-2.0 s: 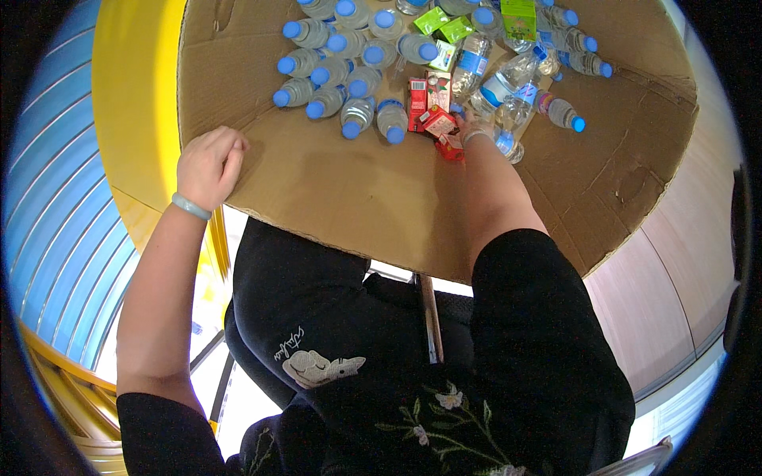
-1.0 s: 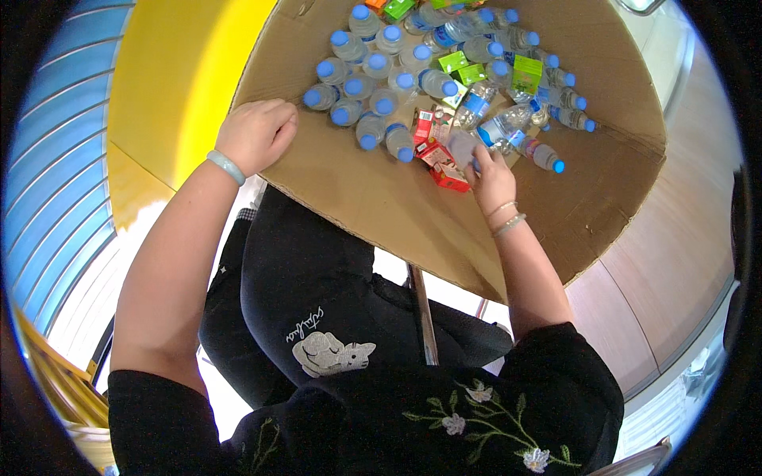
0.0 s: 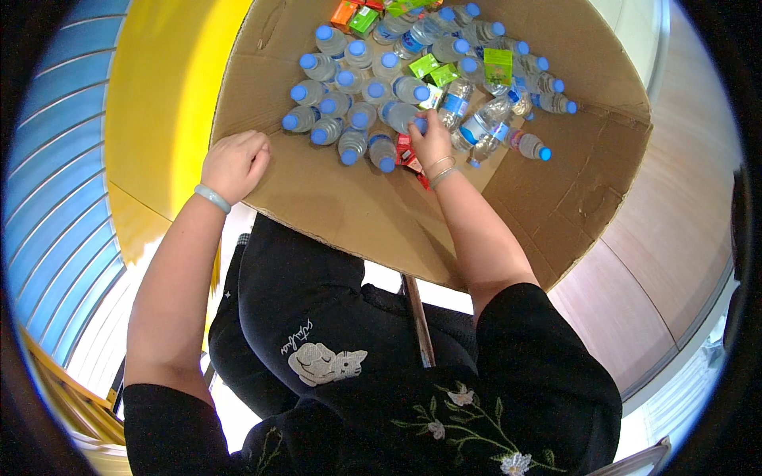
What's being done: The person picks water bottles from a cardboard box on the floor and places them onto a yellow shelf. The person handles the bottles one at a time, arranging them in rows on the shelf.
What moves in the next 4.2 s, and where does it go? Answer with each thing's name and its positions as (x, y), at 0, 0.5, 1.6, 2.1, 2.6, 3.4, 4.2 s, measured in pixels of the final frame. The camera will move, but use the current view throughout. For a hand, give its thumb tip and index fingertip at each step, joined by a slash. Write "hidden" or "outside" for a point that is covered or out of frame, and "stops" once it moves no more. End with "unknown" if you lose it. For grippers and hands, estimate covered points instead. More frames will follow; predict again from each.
water bottle with blue barcode label: (455, 104) (455, 104) (455, 104) (455, 107) (471, 141) (310, 125) (308, 133)
right hand: (410, 124)/(420, 116) (387, 150)/(386, 127) (428, 143)/(427, 141) (419, 134)/(422, 134) (487, 144)/(496, 129) (354, 164)/(355, 131) (351, 174)/(352, 136)

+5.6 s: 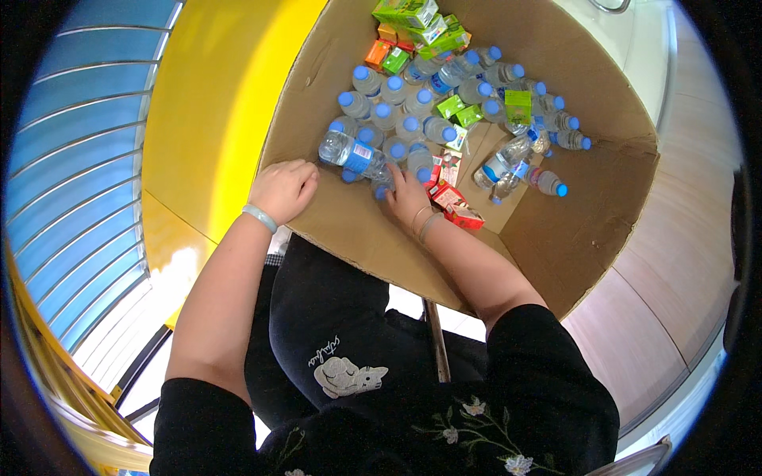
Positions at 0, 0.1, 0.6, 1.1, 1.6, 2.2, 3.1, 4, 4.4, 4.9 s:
water bottle with blue and purple label: (474, 90) (474, 90) (474, 90) (472, 93) (475, 91) (376, 126) (385, 119) stops
water bottle with blue and purple label: (493, 109) (493, 109) (493, 109) (493, 109) (493, 109) (493, 109) (493, 109) (481, 99) (408, 83) (392, 74)
left hand: (312, 178)/(309, 180) (315, 180)/(311, 180) (363, 181)/(365, 167) (367, 169)/(368, 160) (360, 168)/(355, 146) (356, 169)/(348, 142) (357, 171)/(353, 145) (358, 174)/(353, 150) stops
right hand: (389, 191)/(390, 163) (396, 182)/(399, 159) (470, 111)/(478, 96) (474, 100)/(483, 84) (486, 95)/(500, 85) (424, 145)/(423, 140) (422, 145)/(433, 130) (480, 100)/(489, 100) (456, 100)/(456, 94) (435, 76)/(438, 74)

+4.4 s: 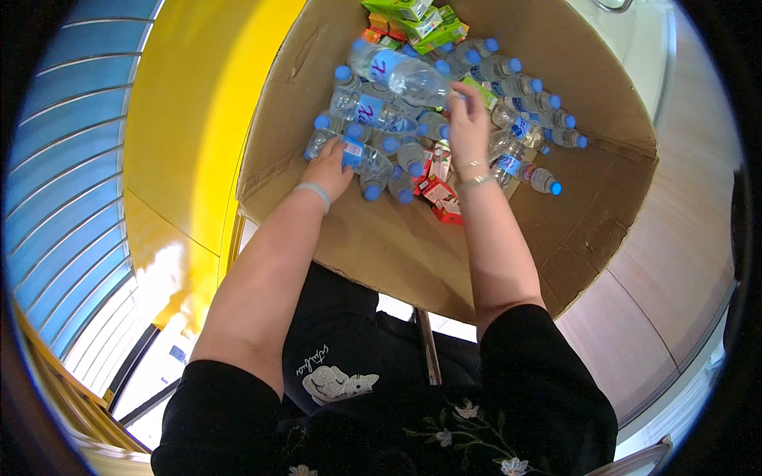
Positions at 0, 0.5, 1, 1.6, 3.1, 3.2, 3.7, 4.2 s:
water bottle with blue barcode label: (349, 155) (351, 155) (352, 155) (352, 154) (357, 157) (357, 156) (356, 158) (368, 155)
water bottle with blue and purple label: (401, 75) (383, 66) stops
left hand: (346, 168)/(342, 143) (345, 172)/(342, 147) (345, 172)/(342, 149) (344, 169)/(342, 146) (324, 162)/(318, 135) (323, 162)/(317, 135) (318, 163)/(313, 138) (353, 167)/(359, 139)
right hand: (451, 94)/(450, 88) (428, 68)/(430, 66) (435, 70)/(447, 60) (434, 82)/(445, 72) (476, 211)/(482, 201) (474, 210)/(481, 198) (462, 187)/(466, 181) (459, 188)/(462, 181)

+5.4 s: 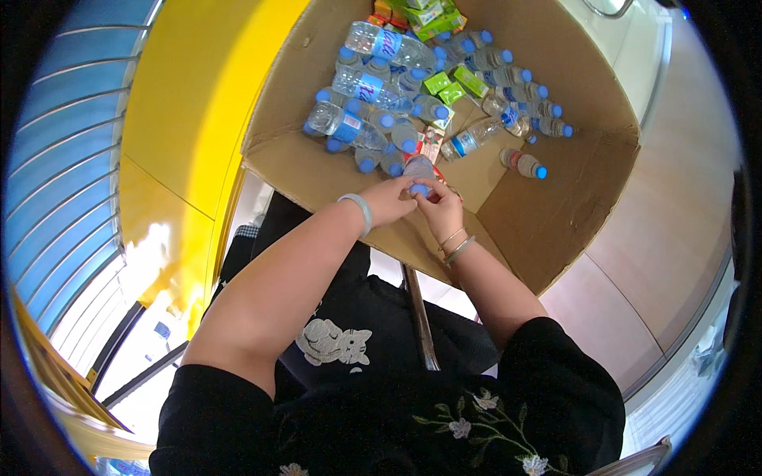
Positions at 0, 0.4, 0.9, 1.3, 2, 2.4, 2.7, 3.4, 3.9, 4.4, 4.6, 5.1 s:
water bottle with blue and purple label: (419, 174) (355, 222) outside outside outside outside outside outside (217, 463) (220, 453) (221, 449) (227, 446)
left hand: (415, 204)/(410, 178) (384, 225)/(378, 203) (321, 341)/(319, 313) (292, 417)/(284, 404) (259, 450)/(243, 435) (226, 452)/(226, 442) (209, 445)/(216, 434) (210, 440)/(224, 444) (212, 423)/(208, 409) (218, 419)/(214, 406) (219, 419)/(218, 408) (225, 422)/(231, 405)
right hand: (414, 196)/(417, 184) (386, 216)/(388, 197) (335, 345)/(315, 331) (304, 427)/(277, 433) (265, 460)/(238, 457) outside outside (188, 472)/(173, 456) (225, 442)/(197, 428) (232, 432)/(206, 415) (232, 429)/(208, 409) (233, 422)/(218, 403)

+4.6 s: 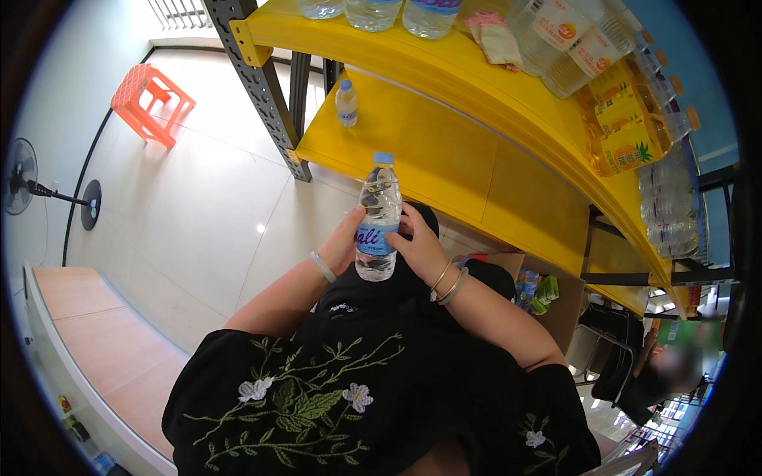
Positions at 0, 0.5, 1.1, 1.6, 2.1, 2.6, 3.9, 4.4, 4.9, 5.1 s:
water bottle with blue and purple label: (377, 220) (366, 226) (352, 235) (354, 229) (350, 210) (355, 190) (364, 160) (364, 152) (355, 146) (349, 143)
left hand: (360, 206)/(383, 213) (359, 216)/(361, 222) (348, 223)/(356, 219) (338, 218)/(351, 216) (335, 204)/(347, 201) (345, 186)/(354, 186) (360, 178)/(369, 185) (359, 166)/(360, 171) (350, 163)/(358, 165) (348, 159)/(355, 159)
right hand: (385, 237)/(396, 204) (372, 232)/(378, 210) (356, 202)/(359, 190) (359, 195)/(361, 187) (354, 180)/(359, 176) (362, 162)/(367, 158) (368, 156)/(372, 130) (379, 153)/(378, 128) (370, 155)/(360, 125) (367, 149)/(351, 124)

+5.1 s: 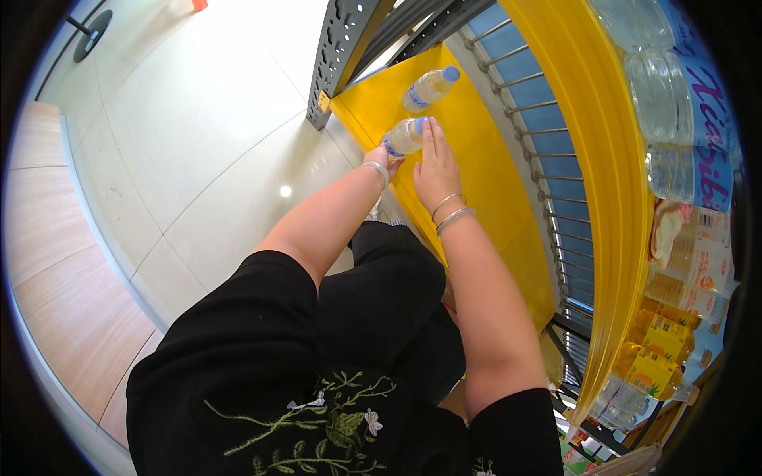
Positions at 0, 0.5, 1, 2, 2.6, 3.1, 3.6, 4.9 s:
water bottle with blue and purple label: (404, 137) (404, 119) (411, 106) stops
left hand: (382, 143)/(388, 146) (388, 123)/(390, 125) (393, 110)/(397, 111) (396, 106)/(397, 109) (398, 159)/(400, 161) (413, 217)/(418, 214) (439, 282)/(445, 279) (456, 386)/(451, 381)
right hand: (422, 161)/(427, 123) (428, 149)/(427, 107) (432, 134)/(431, 94) (426, 136)/(432, 97) (421, 191)/(428, 159) (415, 256)/(425, 227) (425, 312)/(439, 287) (425, 403)/(437, 396)

